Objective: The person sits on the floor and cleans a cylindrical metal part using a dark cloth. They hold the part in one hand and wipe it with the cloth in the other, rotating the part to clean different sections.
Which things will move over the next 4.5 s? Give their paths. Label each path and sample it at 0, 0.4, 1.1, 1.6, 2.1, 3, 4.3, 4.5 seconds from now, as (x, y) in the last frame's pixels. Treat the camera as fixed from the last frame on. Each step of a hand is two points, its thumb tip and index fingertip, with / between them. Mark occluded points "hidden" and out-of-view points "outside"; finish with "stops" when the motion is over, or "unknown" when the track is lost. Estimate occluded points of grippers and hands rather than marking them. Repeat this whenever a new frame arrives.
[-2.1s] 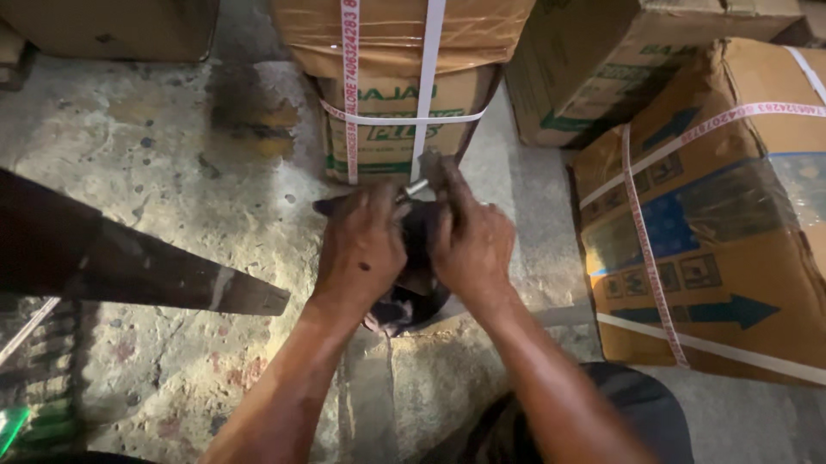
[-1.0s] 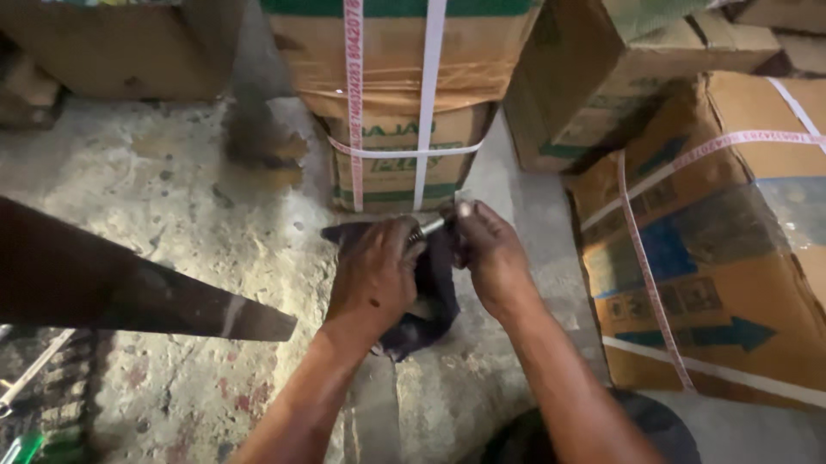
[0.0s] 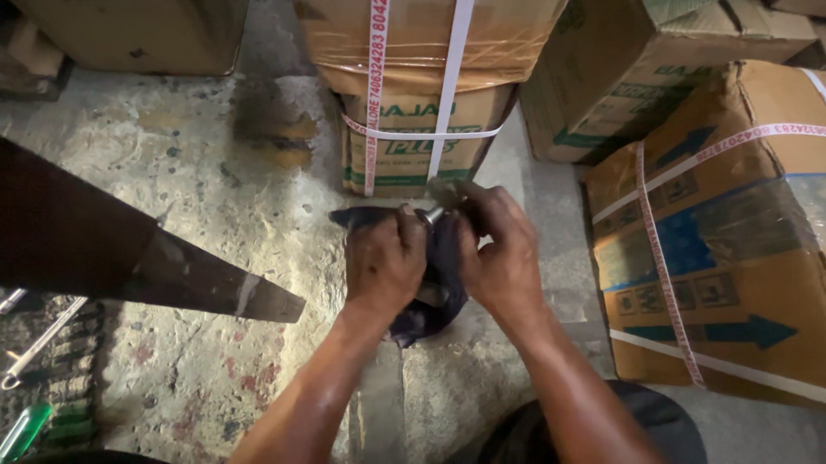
cylindrical metal shaft: (430, 217) (419, 209) stops
small dark piece of emery cloth: (445, 193) (420, 214) (432, 208) (440, 190) (438, 206) (444, 210) (444, 194) (443, 199)
left hand: (411, 210)/(411, 239) (398, 211)/(400, 234) (403, 211)/(404, 228) (396, 211)/(398, 229) (391, 216)/(389, 235) (403, 204)/(399, 221) (408, 209)/(405, 225) (397, 205)/(401, 227)
right hand: (456, 213)/(452, 185) (440, 234)/(436, 198) (443, 223)/(436, 195) (442, 227)/(437, 199) (439, 234)/(432, 206) (445, 225)/(436, 200) (445, 224)/(440, 200) (445, 223)/(441, 195)

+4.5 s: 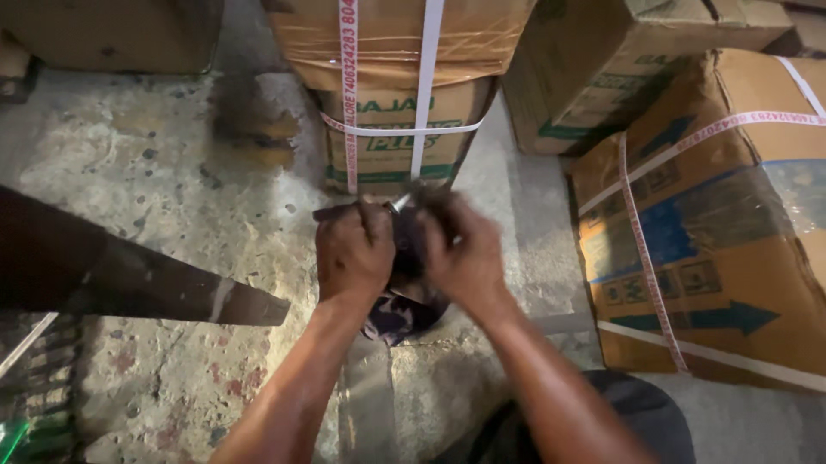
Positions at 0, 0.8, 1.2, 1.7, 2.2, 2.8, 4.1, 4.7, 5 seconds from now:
small dark piece of emery cloth: (423, 195) (422, 200) (423, 189) (426, 192) (421, 205) hidden (423, 206) (400, 217) (471, 172)
left hand: (378, 202)/(384, 224) (377, 206)/(374, 225) (380, 204)/(381, 229) (382, 204)/(380, 227) (381, 207)/(383, 234) (372, 230)/(375, 248) (372, 214)/(369, 234) (372, 209)/(373, 226) (372, 206)/(372, 226)
right hand: (426, 219)/(422, 191) (415, 228)/(411, 196) (421, 223)/(420, 199) (424, 222)/(417, 200) (424, 234)/(415, 203) (414, 250)/(410, 222) (420, 232)/(416, 214) (420, 222)/(413, 203) (478, 184)/(470, 169)

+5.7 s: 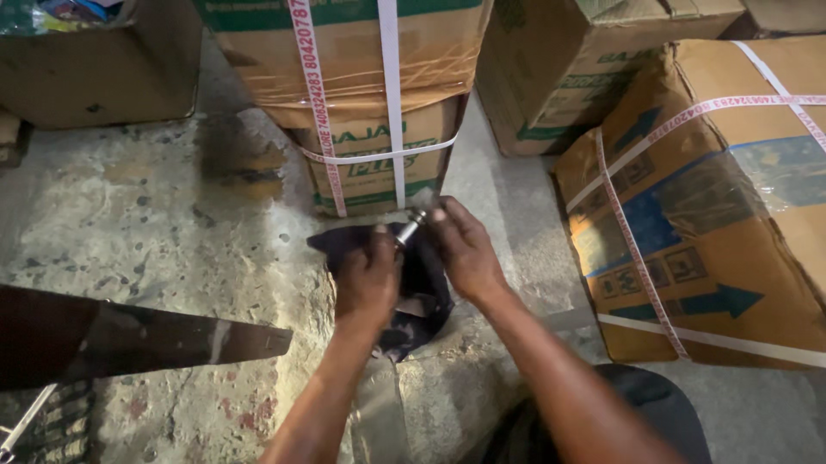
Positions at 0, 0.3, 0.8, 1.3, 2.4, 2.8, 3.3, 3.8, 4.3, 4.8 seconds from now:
cylindrical metal shaft: (405, 233) (385, 227) (389, 227) (393, 225) (393, 226) (396, 222) (388, 223) (398, 232) (388, 231) (381, 229)
small dark piece of emery cloth: (425, 204) (410, 210) (385, 235) (396, 238) (396, 241) (399, 223) (403, 201) (410, 200) (401, 209) (399, 222)
left hand: (383, 225)/(382, 256) (368, 233)/(362, 243) (367, 226)/(371, 253) (371, 223)/(378, 246) (370, 228)/(371, 243) (359, 222)/(366, 233) (365, 222)/(365, 236) (374, 229)/(369, 238) (367, 226)/(364, 235) (356, 219)/(360, 237)
right hand: (439, 219)/(424, 210) (433, 222)/(431, 215) (409, 239)/(404, 228) (414, 230)/(408, 228) (407, 231)/(403, 221) (413, 235)/(410, 235) (423, 234)/(410, 201) (416, 231)/(406, 206) (408, 244)/(398, 213) (406, 237)/(395, 196)

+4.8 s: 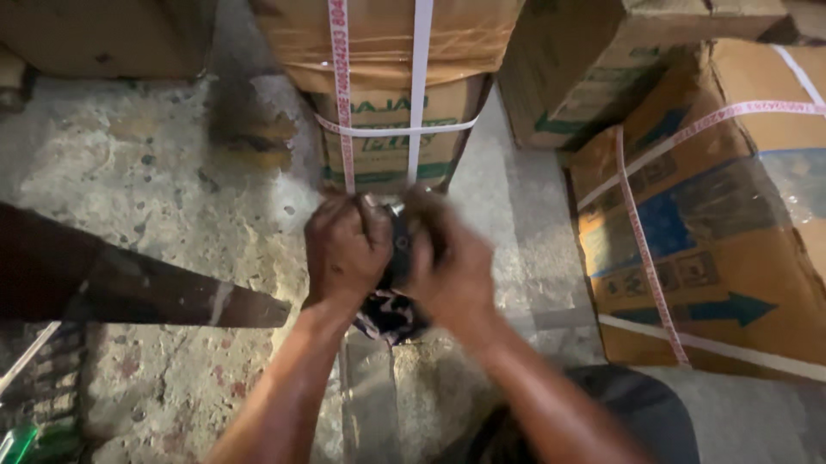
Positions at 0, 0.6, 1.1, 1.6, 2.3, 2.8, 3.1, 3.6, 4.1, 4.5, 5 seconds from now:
small dark piece of emery cloth: (414, 201) (425, 181) (419, 181) (413, 199) (408, 202) (398, 207) (411, 198) (408, 186) (416, 188) (410, 192) (451, 177)
left hand: (369, 196)/(371, 216) (367, 192)/(373, 225) (367, 191)/(379, 233) (368, 195)/(379, 224) (368, 203)/(373, 223) (370, 207)/(370, 214) (368, 195)/(377, 222) (371, 203)/(378, 218) (371, 202)/(387, 218) (367, 203)/(379, 228) (368, 200)/(374, 240)
right hand: (420, 217)/(413, 174) (430, 217)/(429, 177) (429, 220)/(426, 181) (417, 230)/(414, 185) (414, 229)/(411, 188) (422, 239)/(416, 200) (418, 230)/(417, 194) (417, 233)/(407, 190) (432, 235)/(414, 198) (423, 229)/(408, 188) (453, 198)/(455, 177)

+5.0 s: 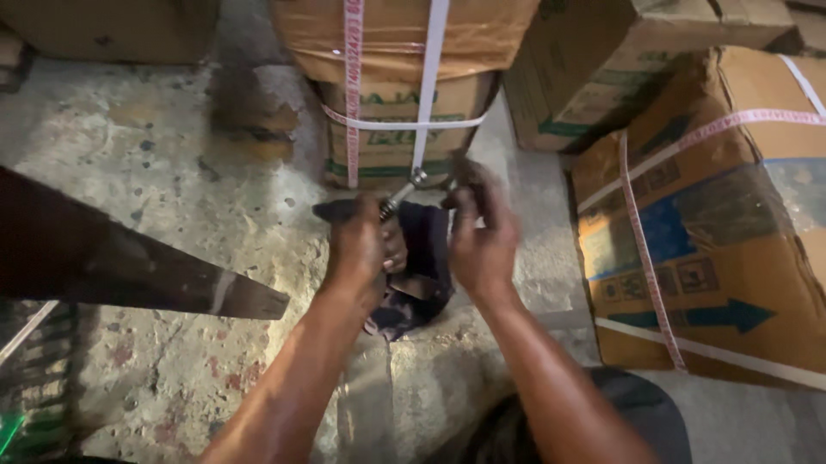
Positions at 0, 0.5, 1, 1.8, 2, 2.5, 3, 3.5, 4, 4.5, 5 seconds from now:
cylindrical metal shaft: (399, 196) (432, 204) (400, 188) (400, 192) (401, 194) (402, 196) (406, 193) (406, 197) (400, 199) (401, 194) (404, 193)
small dark piece of emery cloth: (458, 170) (470, 163) (415, 198) (421, 182) (415, 204) (420, 184) (430, 183) (402, 204) (405, 209) (426, 183) (428, 180)
left hand: (373, 190)/(377, 230) (404, 194)/(405, 229) (373, 181)/(383, 215) (375, 190)/(382, 219) (372, 192)/(371, 211) (374, 193)/(387, 227) (378, 193)/(388, 228) (375, 197)/(389, 229) (372, 193)/(375, 235) (375, 190)/(383, 221) (380, 194)/(378, 213)
right hand: (459, 192)/(462, 171) (460, 176)/(442, 187) (417, 216)/(424, 203) (424, 212)/(419, 190) (421, 218)/(413, 186) (423, 219)/(417, 188) (423, 222)/(418, 211) (420, 221)/(414, 197) (427, 216)/(421, 193) (427, 212)/(426, 210) (424, 209)/(421, 195)

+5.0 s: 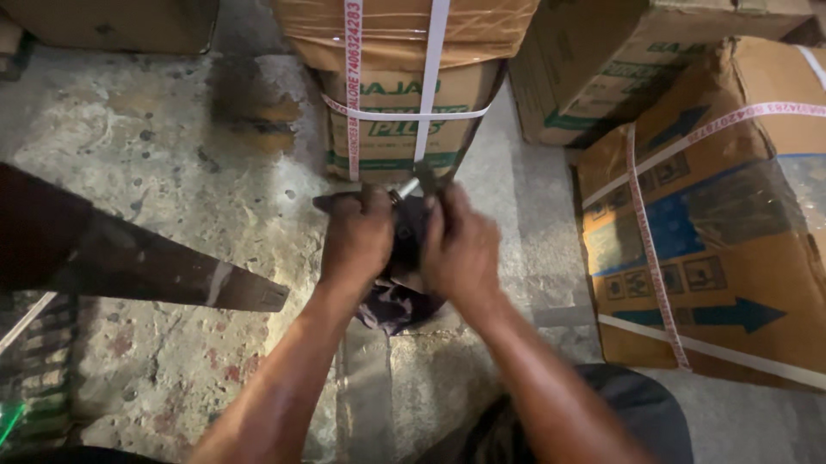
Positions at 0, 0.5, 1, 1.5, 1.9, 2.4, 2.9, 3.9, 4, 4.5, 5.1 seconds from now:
cylindrical metal shaft: (403, 191) (401, 193) (396, 194) (424, 216) (435, 203) (408, 185) (406, 188) (404, 195) (407, 200) (393, 190) (407, 218)
small dark piece of emery cloth: (426, 178) (401, 198) (420, 193) (465, 172) (460, 174) (409, 191) (405, 193) (424, 183) (403, 206) (401, 202) (442, 194)
left hand: (378, 191)/(376, 210) (372, 190)/(389, 221) (377, 194)/(382, 215) (400, 196)/(400, 245) (414, 197)/(418, 229) (389, 186)/(396, 211) (386, 183)/(390, 215) (377, 192)/(385, 222) (377, 191)/(386, 218) (359, 178)/(376, 210) (376, 205)/(378, 243)
right hand: (422, 207)/(418, 193) (421, 216)/(418, 200) (423, 210)/(421, 198) (471, 181)/(447, 190) (484, 169)/(459, 189) (432, 208)/(432, 197) (428, 209)/(430, 205) (428, 219)/(430, 213) (423, 221)/(425, 210) (416, 211)/(417, 199) (451, 199)/(431, 203)

